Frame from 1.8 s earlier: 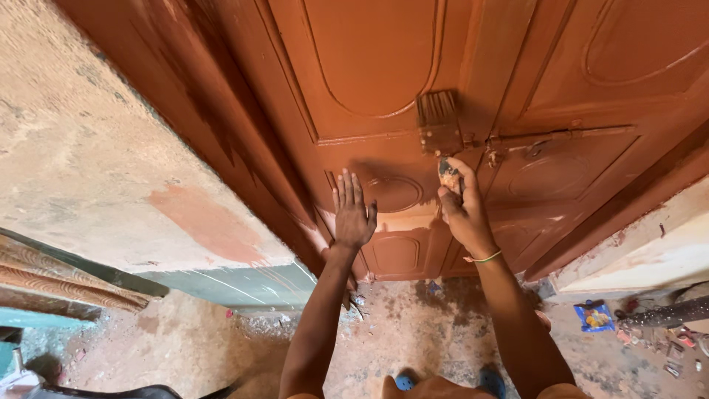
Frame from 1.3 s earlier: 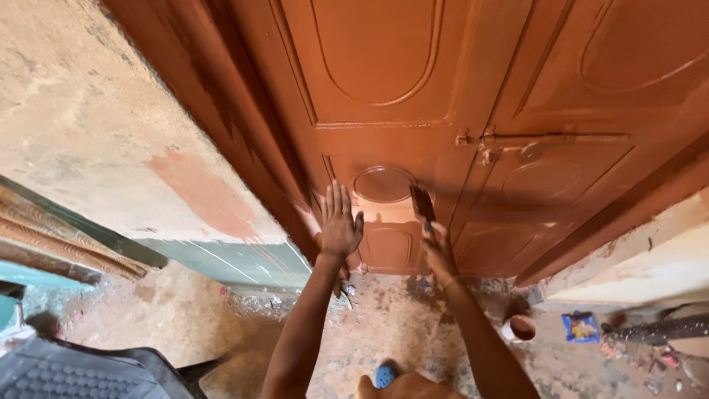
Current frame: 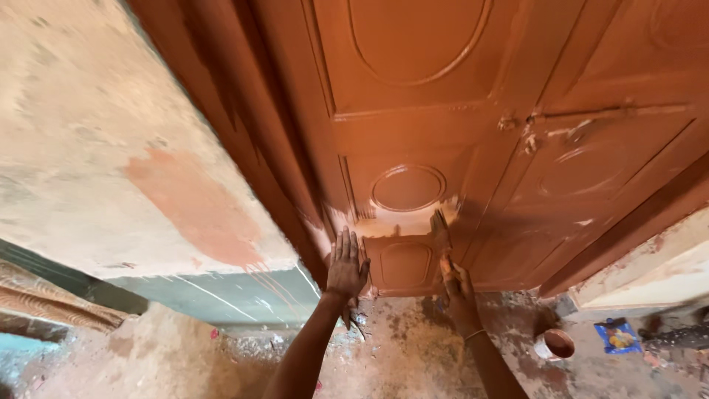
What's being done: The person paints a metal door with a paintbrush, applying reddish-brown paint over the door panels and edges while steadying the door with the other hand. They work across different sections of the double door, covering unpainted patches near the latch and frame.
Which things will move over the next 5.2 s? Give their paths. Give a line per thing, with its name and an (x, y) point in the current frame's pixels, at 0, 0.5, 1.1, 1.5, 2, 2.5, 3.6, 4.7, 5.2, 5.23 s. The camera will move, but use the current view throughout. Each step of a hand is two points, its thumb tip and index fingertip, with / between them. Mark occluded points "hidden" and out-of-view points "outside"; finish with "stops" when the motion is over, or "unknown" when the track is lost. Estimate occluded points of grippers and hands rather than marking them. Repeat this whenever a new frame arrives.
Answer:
flat paintbrush with wooden handle: (443, 248) (482, 239) (364, 243) (451, 236) (412, 236) (423, 238) (452, 264) (379, 250) (381, 237) (380, 242)
left hand: (375, 250)/(354, 219) (370, 233)/(354, 201) (360, 229)/(344, 201) (365, 228)/(350, 199) (362, 229)/(348, 198) (359, 230)/(345, 200) (389, 229)/(374, 200) (357, 236)/(341, 208) (364, 240)/(353, 211) (364, 241)/(352, 211)
right hand: (444, 264)/(439, 254) (474, 249)/(480, 235) (367, 255)/(365, 241) (450, 245)/(456, 231) (408, 249)/(411, 236) (422, 246)/(426, 229) (449, 267)/(447, 253) (390, 272)/(388, 253) (377, 264)/(375, 234) (375, 267)/(374, 238)

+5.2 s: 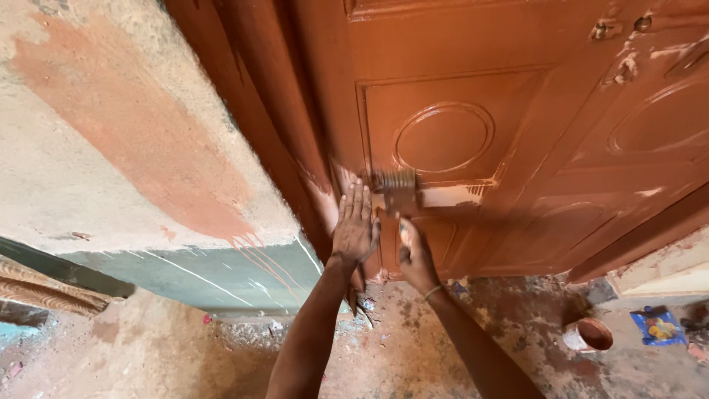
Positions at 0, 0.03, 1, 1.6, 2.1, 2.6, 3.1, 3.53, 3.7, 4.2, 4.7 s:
flat paintbrush with wooden handle: (401, 207) (399, 214) (367, 225) (377, 194) (366, 226) (365, 205) (372, 202) (387, 252) (389, 222) (382, 215) (418, 238)
left hand: (380, 212)/(366, 176) (379, 213)/(365, 176) (360, 240)/(342, 206) (355, 248)/(338, 213) (355, 245)/(337, 209) (355, 246)/(337, 209) (356, 241)/(337, 206) (363, 246)/(346, 209) (365, 244)/(348, 209) (367, 246)/(351, 210) (372, 248)/(354, 209)
right hand: (396, 240)/(394, 204) (392, 244)/(392, 209) (365, 247)/(364, 216) (380, 228)/(382, 193) (370, 243)/(370, 224) (376, 226)/(371, 202) (379, 226)/(377, 206) (390, 258)/(387, 245) (395, 237)/(390, 220) (387, 236)/(387, 216) (420, 263)/(421, 250)

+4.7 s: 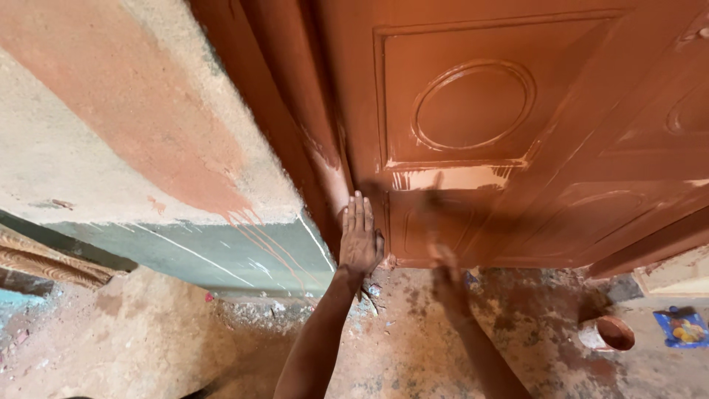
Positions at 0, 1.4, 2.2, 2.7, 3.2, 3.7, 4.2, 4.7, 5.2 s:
flat paintbrush with wooden handle: (433, 223) (428, 203) (483, 207) (468, 216) (422, 207) (567, 221) (547, 210) (527, 198) (403, 189)
left hand: (382, 232)/(364, 189) (379, 220)/(367, 177) (396, 215)/(382, 175) (387, 221)/(371, 180) (394, 218)/(379, 173) (389, 216)/(376, 172) (394, 207)/(378, 165) (387, 211)/(371, 171) (377, 202)/(361, 164)
right hand: (433, 250)/(435, 237) (417, 222)/(425, 207) (468, 227)/(460, 227) (473, 229)/(463, 224) (423, 227)/(429, 202) (549, 231)/(556, 220) (385, 220)/(385, 205) (515, 210)/(514, 204) (409, 227)/(410, 210)

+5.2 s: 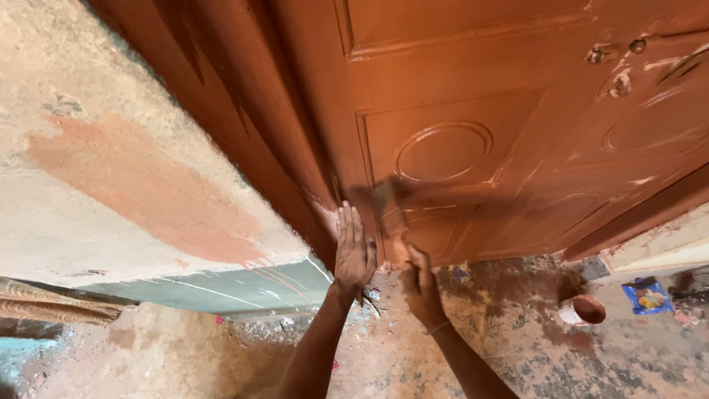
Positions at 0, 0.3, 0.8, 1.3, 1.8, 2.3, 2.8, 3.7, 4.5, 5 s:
flat paintbrush with wooden handle: (392, 218) (387, 205) (398, 213) (411, 210) (508, 197) (462, 215) (394, 215) (406, 202) (376, 211) (502, 228)
left hand: (371, 231)/(353, 199) (379, 233)/(361, 200) (369, 233)/(350, 201) (372, 222)/(352, 187) (372, 216)/(352, 177) (368, 212)/(346, 178) (374, 207)/(355, 170) (378, 212)/(359, 174) (368, 212)/(344, 177) (372, 211)/(348, 170)
right hand: (400, 252)/(400, 234) (397, 233)/(399, 210) (403, 233)/(404, 212) (419, 227)/(421, 217) (497, 224)/(500, 210) (466, 237)/(466, 216) (393, 239)/(398, 215) (422, 237)/(417, 221) (386, 231)/(382, 219) (492, 231)/(501, 220)

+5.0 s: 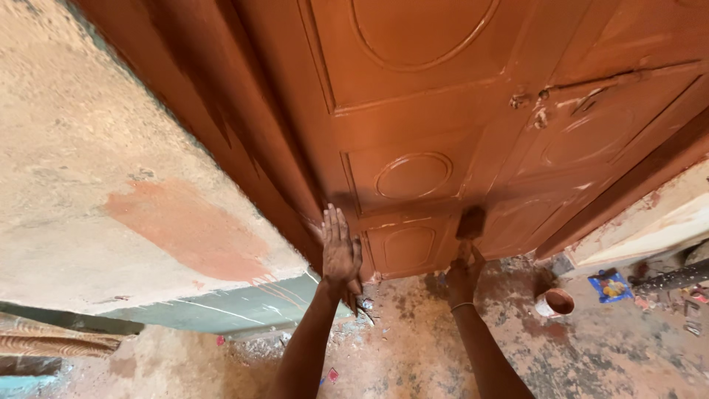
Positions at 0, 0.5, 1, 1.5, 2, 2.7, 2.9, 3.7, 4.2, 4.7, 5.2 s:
flat paintbrush with wooden handle: (469, 234) (391, 176) (409, 260) (406, 164) (424, 265) (576, 311) (610, 308) (562, 309) (573, 307) (463, 244) (449, 241)
left hand: (359, 227)/(337, 195) (363, 216)/(338, 182) (360, 216)/(335, 183) (359, 217)/(334, 184) (365, 228)/(341, 194) (499, 278)/(480, 247) (554, 289)/(536, 260) (534, 310)/(518, 287) (491, 301)/(473, 276) (385, 264)/(364, 245) (362, 252)/(344, 230)
right hand: (460, 237)/(467, 227) (408, 224)/(407, 203) (398, 248)/(392, 219) (401, 215)/(402, 193) (408, 272)/(410, 249) (569, 317)/(571, 301) (605, 319)/(610, 301) (560, 307)/(565, 313) (584, 324)/(574, 318) (451, 275)/(459, 246) (364, 270)/(362, 257)

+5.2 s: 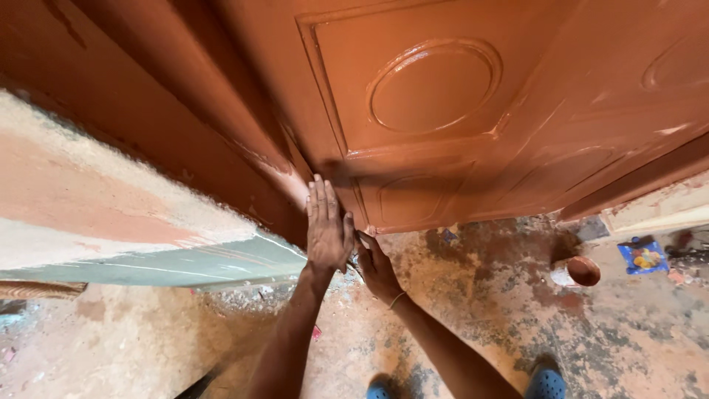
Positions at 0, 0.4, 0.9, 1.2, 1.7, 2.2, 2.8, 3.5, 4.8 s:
flat paintbrush with wooden handle: (467, 198) (453, 194) (478, 189) (391, 198) (504, 155) (499, 171) (489, 179) (634, 94) (511, 115)
left hand: (348, 207)/(325, 176) (353, 212)/(331, 180) (345, 219)/(321, 186) (337, 229)/(309, 198) (419, 214)/(391, 182) (431, 215)/(403, 185) (432, 217)/(405, 187) (480, 194)/(455, 163) (444, 175)/(414, 140)
right hand: (349, 231)/(347, 214) (456, 208)/(453, 194) (465, 201)/(470, 186) (396, 234)/(398, 209) (505, 194)/(510, 162) (515, 195)/(498, 180) (496, 201)/(490, 182) (652, 183)/(637, 148) (512, 176)/(506, 146)

